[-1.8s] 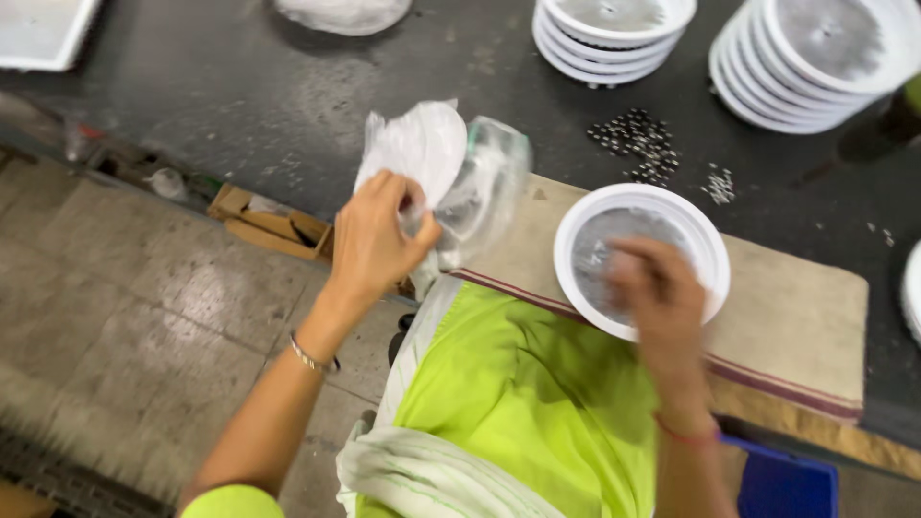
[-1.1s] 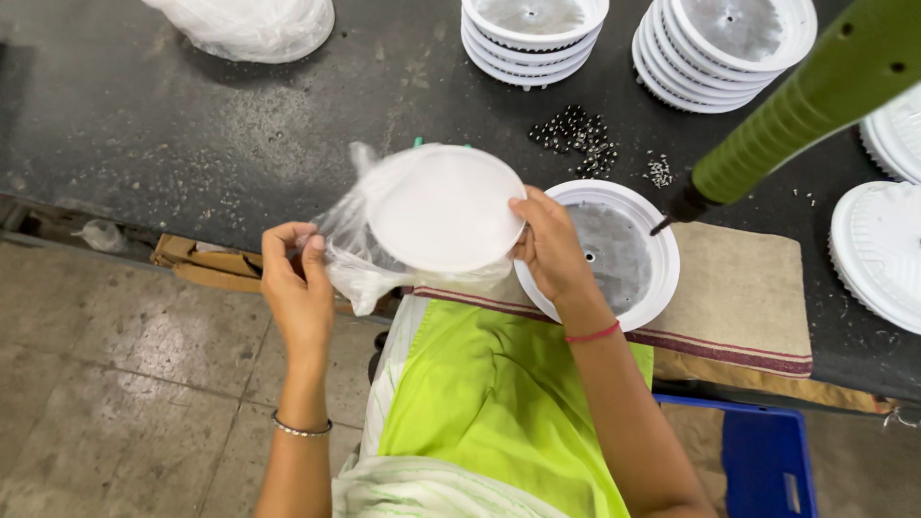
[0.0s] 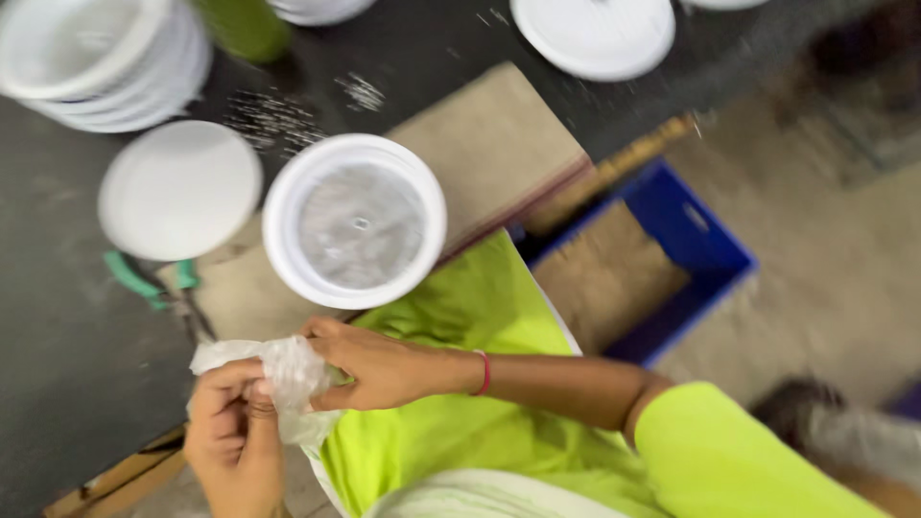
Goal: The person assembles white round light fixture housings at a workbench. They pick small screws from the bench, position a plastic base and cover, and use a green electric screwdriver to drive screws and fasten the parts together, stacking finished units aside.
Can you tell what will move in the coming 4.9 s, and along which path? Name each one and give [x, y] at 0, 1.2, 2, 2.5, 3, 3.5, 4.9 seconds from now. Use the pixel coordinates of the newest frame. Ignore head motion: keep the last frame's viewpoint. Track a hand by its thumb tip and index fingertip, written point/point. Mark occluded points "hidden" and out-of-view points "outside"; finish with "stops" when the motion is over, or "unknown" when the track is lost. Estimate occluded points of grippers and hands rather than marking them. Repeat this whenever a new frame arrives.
left hand: [261, 383]/[253, 369] [434, 371]/[428, 343] [358, 394]/[346, 369] unknown
right hand: [308, 412]/[295, 357] [677, 122]/[684, 109] [651, 94]/[655, 80] [642, 100]/[646, 86] [634, 92]/[639, 76] [622, 95]/[626, 76] [584, 105]/[589, 98]

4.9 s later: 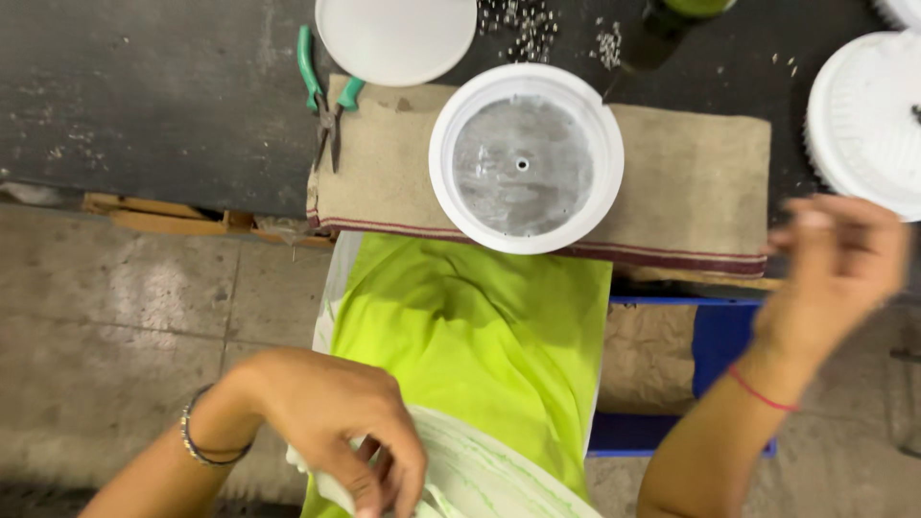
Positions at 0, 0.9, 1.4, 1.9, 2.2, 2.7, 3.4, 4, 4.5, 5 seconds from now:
translucent white round cover: [396, 20] [393, 14] [399, 115] [456, 190] [479, 203] [465, 213] [523, 176] [521, 169] stops
left hand: outside/[398, 510] [406, 92]/[407, 77] [319, 215]/[315, 210] [370, 247]/[366, 234] [368, 244]/[361, 226] [352, 239]/[348, 221] [446, 192]/[439, 152] [453, 185]/[442, 135] [455, 187]/[451, 142] [464, 118]/[440, 76]
right hand: [803, 217]/[814, 215] [556, 255]/[553, 239] [516, 210]/[526, 164] [524, 199]/[531, 155] [525, 208]/[524, 180] [541, 216]/[546, 192] [613, 188]/[619, 172] [603, 179]/[613, 155] [603, 180]/[610, 158] [598, 194]/[625, 159]

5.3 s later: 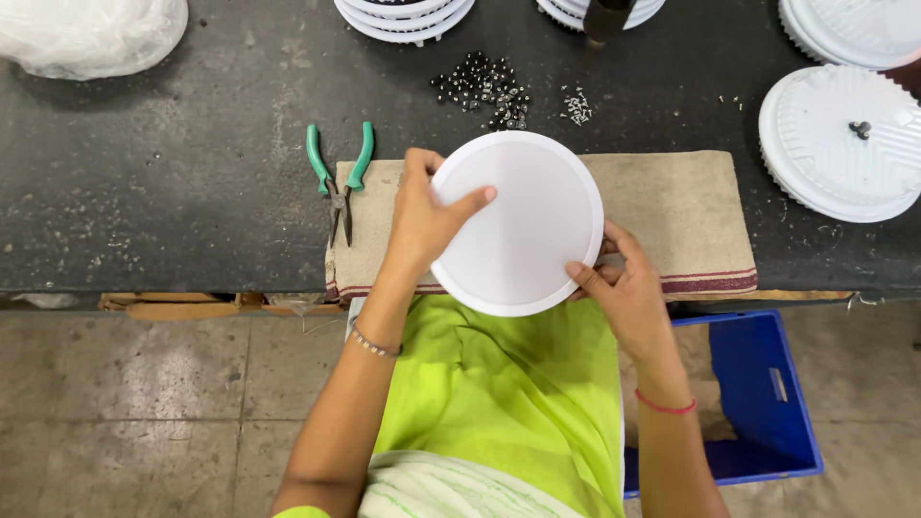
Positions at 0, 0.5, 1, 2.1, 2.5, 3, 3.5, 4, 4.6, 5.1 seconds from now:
translucent white round cover: [515, 223] [497, 226] hidden hidden hidden hidden [448, 220] hidden hidden hidden
white round light housing: [515, 223] [489, 203] [487, 271] [472, 288] [471, 289] [493, 271] [440, 206] [497, 250] [492, 270] [493, 284]
left hand: [487, 192]/[444, 172] [470, 235]/[451, 176] [474, 303]/[491, 270] [481, 321]/[494, 298] [470, 325]/[492, 299] [460, 297]/[467, 269] [414, 215]/[391, 183] [473, 271]/[482, 245] [479, 289]/[493, 261] [491, 302]/[493, 241]
right hand: [571, 266]/[589, 223] [543, 235]/[563, 150] [538, 288]/[520, 255] [524, 303]/[513, 276] [524, 303]/[514, 274] [526, 286]/[560, 218] [473, 253]/[539, 186] [589, 139]/[591, 124] [572, 116]/[573, 111] [570, 280]/[553, 272]

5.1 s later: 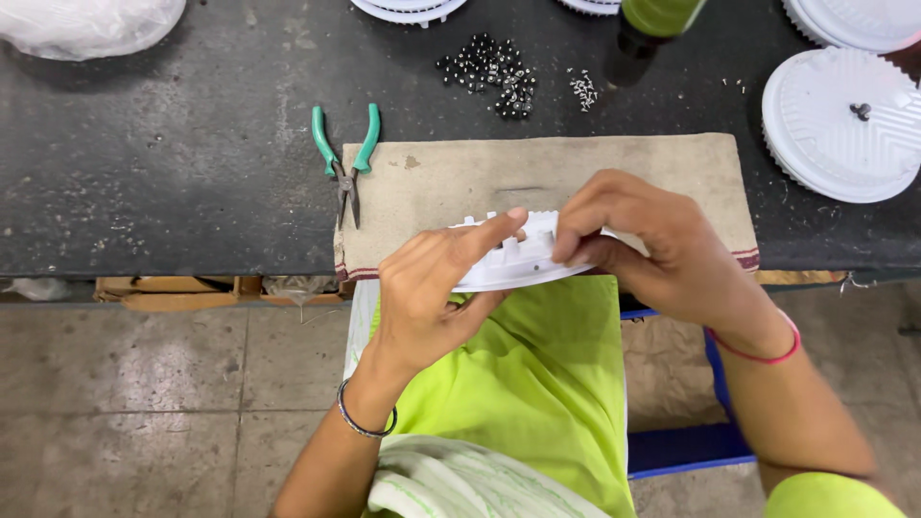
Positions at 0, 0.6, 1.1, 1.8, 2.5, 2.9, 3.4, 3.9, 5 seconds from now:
white round light housing: [518, 253] [512, 254] [516, 250] [520, 239] [526, 236] [517, 236] stops
green electric screwdriver: [651, 23] [651, 23] [651, 23] [651, 23] [815, 122] [769, 148] [777, 107] [747, 133] [791, 113]
small silver screw: hidden hidden [538, 258] [532, 248] [534, 248] [538, 247] [539, 249] [537, 248] [539, 239]
left hand: [506, 279]/[512, 215] [503, 273]/[509, 204] [508, 269]/[508, 195] [505, 262]/[510, 210] [509, 261]/[521, 231] [511, 259]/[526, 231] [514, 262]/[527, 232] [514, 261]/[527, 230] [516, 257]/[526, 221]
right hand: [585, 256]/[570, 246] [555, 266]/[537, 259] [556, 255]/[537, 250] [612, 153]/[604, 129] [859, 7]/[810, 55] [858, 74]/[773, 140] [776, 55]/[739, 125] [766, 84]/[723, 138] [742, 58]/[736, 104]

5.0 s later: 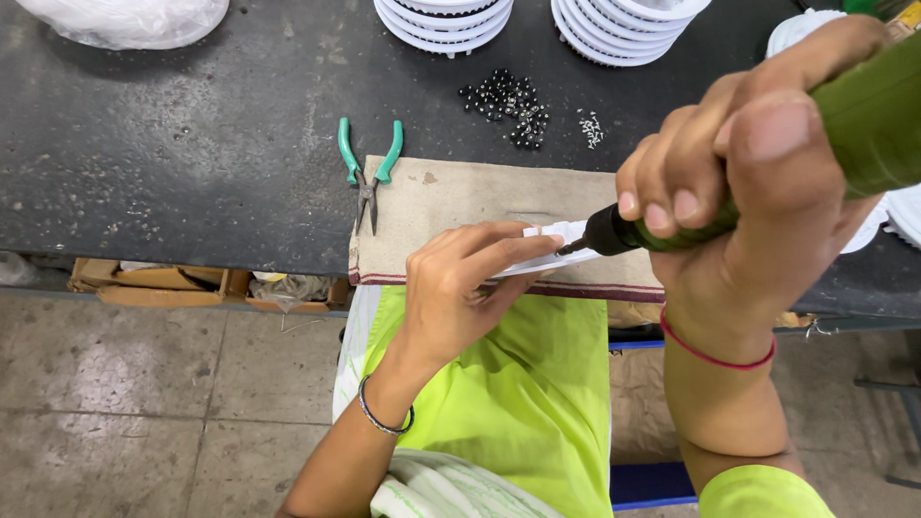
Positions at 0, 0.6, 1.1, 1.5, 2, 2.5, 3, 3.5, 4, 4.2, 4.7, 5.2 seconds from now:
white round light housing: [535, 248] [527, 229] [532, 230] [516, 246] [535, 215] [527, 268] [545, 267] [552, 259] [573, 253] [570, 252] [556, 253] [556, 251]
green electric screwdriver: [806, 155] [790, 105] [818, 53] [721, 73] stops
small silver screw: [557, 255] [555, 241] [553, 230] [509, 255] hidden hidden hidden hidden hidden hidden hidden hidden
left hand: [532, 270]/[549, 237] [537, 242]/[527, 185] [540, 247]/[530, 196] [495, 263]/[487, 226] [486, 252]/[412, 175] [515, 288]/[539, 262] [506, 294]/[541, 266] [512, 286]/[551, 259] [544, 269]/[568, 246] [540, 279]/[560, 239] [538, 272]/[549, 214] [532, 269]/[549, 222]
right hand: [767, 111]/[754, 147] [714, 82]/[728, 97] [737, 25]/[725, 45] [772, 136]/[722, 107] [569, 253]/[589, 213] [550, 306]/[554, 232] [633, 117]/[632, 110] [596, 114]/[589, 103] [638, 98]/[638, 95] [678, 163]/[679, 156] [594, 265]/[582, 251] [632, 256]/[623, 232]

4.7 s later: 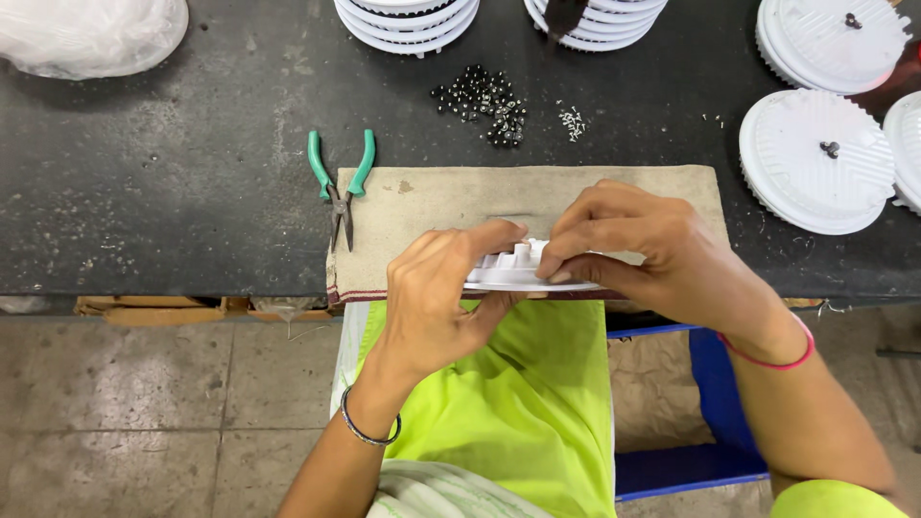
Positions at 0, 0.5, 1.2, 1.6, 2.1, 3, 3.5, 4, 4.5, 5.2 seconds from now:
translucent white round cover: hidden hidden hidden hidden hidden hidden [562, 266] [906, 91] [910, 86] outside
white round light housing: [524, 268] [526, 268] [536, 262] [534, 261] [533, 262] [547, 255] [561, 244] [903, 95] [906, 91] outside
green electric screwdriver: [564, 17] [564, 17] [796, 185] [874, 129] [886, 112] [789, 3] outside stops
small silver screw: [543, 278] [540, 269] [546, 260] [546, 257] [547, 258] hidden hidden hidden hidden hidden
left hand: [510, 286]/[511, 230] [504, 284]/[513, 237] [507, 279]/[533, 249] [506, 277]/[531, 246] [507, 277]/[531, 245] [495, 265]/[499, 224] [479, 255]/[444, 202] [505, 345]/[523, 327] [505, 387]/[519, 377] [423, 148]/[422, 106]
right hand: [565, 277]/[549, 265] [601, 269]/[586, 246] [870, 102]/[834, 107] [819, 77]/[816, 111] [768, 82]/[789, 88] outside/[656, 7] [617, 280]/[595, 212] [891, 161]/[872, 146] outside/[909, 113] [704, 204]/[707, 186]

